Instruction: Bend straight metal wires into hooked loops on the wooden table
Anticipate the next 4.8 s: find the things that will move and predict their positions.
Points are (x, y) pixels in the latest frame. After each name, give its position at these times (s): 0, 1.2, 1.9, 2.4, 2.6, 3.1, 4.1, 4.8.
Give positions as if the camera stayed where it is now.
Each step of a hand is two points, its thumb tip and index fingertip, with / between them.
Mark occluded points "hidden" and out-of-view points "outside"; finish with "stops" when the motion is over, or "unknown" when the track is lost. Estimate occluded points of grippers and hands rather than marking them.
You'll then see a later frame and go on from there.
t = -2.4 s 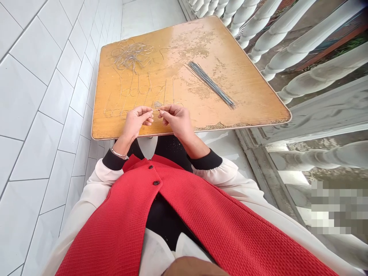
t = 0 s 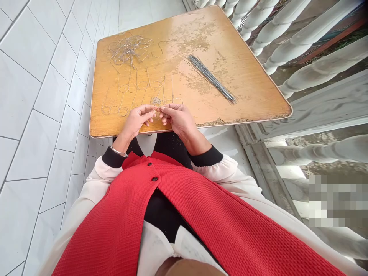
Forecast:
thin metal wire with hooked loop: (158, 108) (154, 108) (156, 108) (154, 109) (154, 111) (151, 111) (158, 111) (161, 109)
left hand: (156, 112)/(156, 111) (151, 108)/(149, 107) (152, 114)/(155, 109) (151, 114)/(152, 111) (150, 110)/(150, 110) (149, 112)/(149, 113) (156, 112)/(155, 113) (157, 110)/(155, 111)
right hand: (155, 107)/(159, 112) (154, 108)/(156, 111) (159, 109)/(153, 112) (153, 108)/(153, 105) (160, 106)/(156, 102) (148, 121)/(148, 103) (155, 118)/(152, 104) (164, 107)/(160, 111)

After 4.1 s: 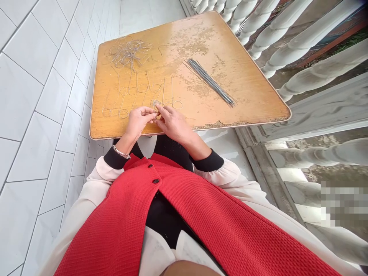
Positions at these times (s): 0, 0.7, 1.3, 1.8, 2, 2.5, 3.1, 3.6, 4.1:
thin metal wire with hooked loop: (158, 113) (160, 111) (174, 110) (184, 99) (182, 95) (182, 91) (183, 91) (180, 93) (181, 103)
left hand: (156, 114)/(155, 115) (157, 112)/(155, 113) (168, 107)/(167, 111) (180, 90)/(182, 94) (170, 96)/(175, 96) (173, 114)/(178, 106) (173, 116)/(177, 107) (172, 109)/(176, 103) (176, 102)/(177, 105)
right hand: (155, 119)/(152, 106) (164, 109)/(160, 113) (171, 112)/(175, 116) (197, 99)/(190, 99) (196, 98)/(190, 100) (187, 106)/(181, 101) (185, 106)/(178, 99) (203, 107)/(196, 101) (186, 104)/(182, 109)

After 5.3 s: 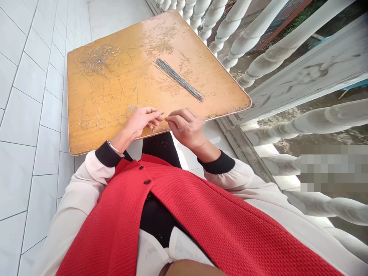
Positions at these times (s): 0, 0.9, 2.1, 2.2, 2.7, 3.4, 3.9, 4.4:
thin metal wire with hooked loop: (164, 117) (136, 109) (136, 110) (136, 110) (136, 111) (136, 115) (137, 115) (140, 110)
left hand: (162, 112)/(162, 116) (135, 116)/(133, 117) (132, 112)/(130, 115) (131, 113)/(128, 115) (135, 113)/(130, 117) (133, 112)/(129, 116) (133, 115)/(130, 117) (138, 117)/(136, 117)
right hand: (167, 118)/(164, 121) (131, 107)/(140, 112) (132, 108)/(136, 113) (132, 108)/(136, 113) (131, 110)/(137, 114) (132, 117)/(139, 121) (133, 118)/(141, 123) (136, 112)/(143, 117)

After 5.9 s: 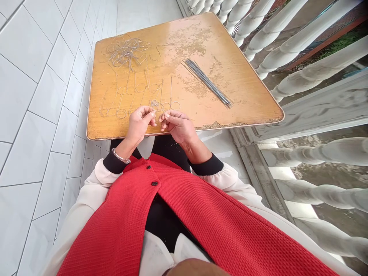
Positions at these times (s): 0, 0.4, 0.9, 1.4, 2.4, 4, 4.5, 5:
thin metal wire with hooked loop: (159, 113) (163, 112) (174, 101) (173, 98) stops
left hand: (154, 112)/(152, 113) (159, 115)/(159, 116) (171, 99)/(170, 101) (163, 110)/(168, 108) (129, 111)/(132, 105) (130, 116)/(132, 111) stops
right hand: (161, 115)/(163, 120) (162, 111)/(167, 118) (183, 103)/(181, 104) (178, 111)/(177, 109) (209, 90)/(210, 85) (215, 99)/(213, 100) (212, 98)/(209, 102) unknown

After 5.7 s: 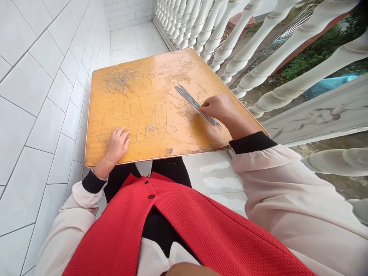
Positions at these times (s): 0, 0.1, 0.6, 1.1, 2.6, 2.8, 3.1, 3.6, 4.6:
long thin metal wire: (199, 110) (198, 110) (199, 108) (200, 109) (191, 113) (190, 111) (187, 107) (161, 99) (139, 100)
left hand: (128, 137)/(130, 133) (127, 137)/(130, 134) (128, 137)/(130, 133) (128, 137)/(130, 134) (129, 136)/(130, 133) (127, 135)/(129, 132) (156, 108)/(154, 110) (151, 87)/(154, 96) (128, 97)/(131, 98)
right hand: (201, 110)/(201, 111) (200, 110)/(200, 111) (201, 106)/(199, 108) (200, 107)/(201, 109) (193, 111)/(196, 112) unknown

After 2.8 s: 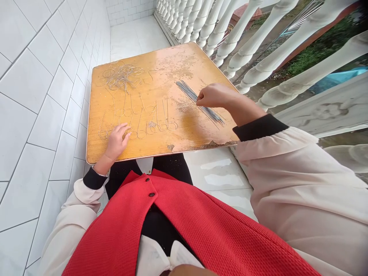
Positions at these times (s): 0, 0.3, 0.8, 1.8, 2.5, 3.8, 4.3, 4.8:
long thin metal wire: (191, 107) (188, 103) (162, 96) (140, 97) (139, 95) (139, 101) (140, 108) (139, 110)
left hand: (128, 132)/(130, 129) (157, 105)/(155, 107) (151, 84)/(155, 93) (129, 94)/(132, 95) (124, 94)/(129, 91) (134, 93)/(137, 99) (126, 89)/(133, 104) (128, 90)/(135, 104)

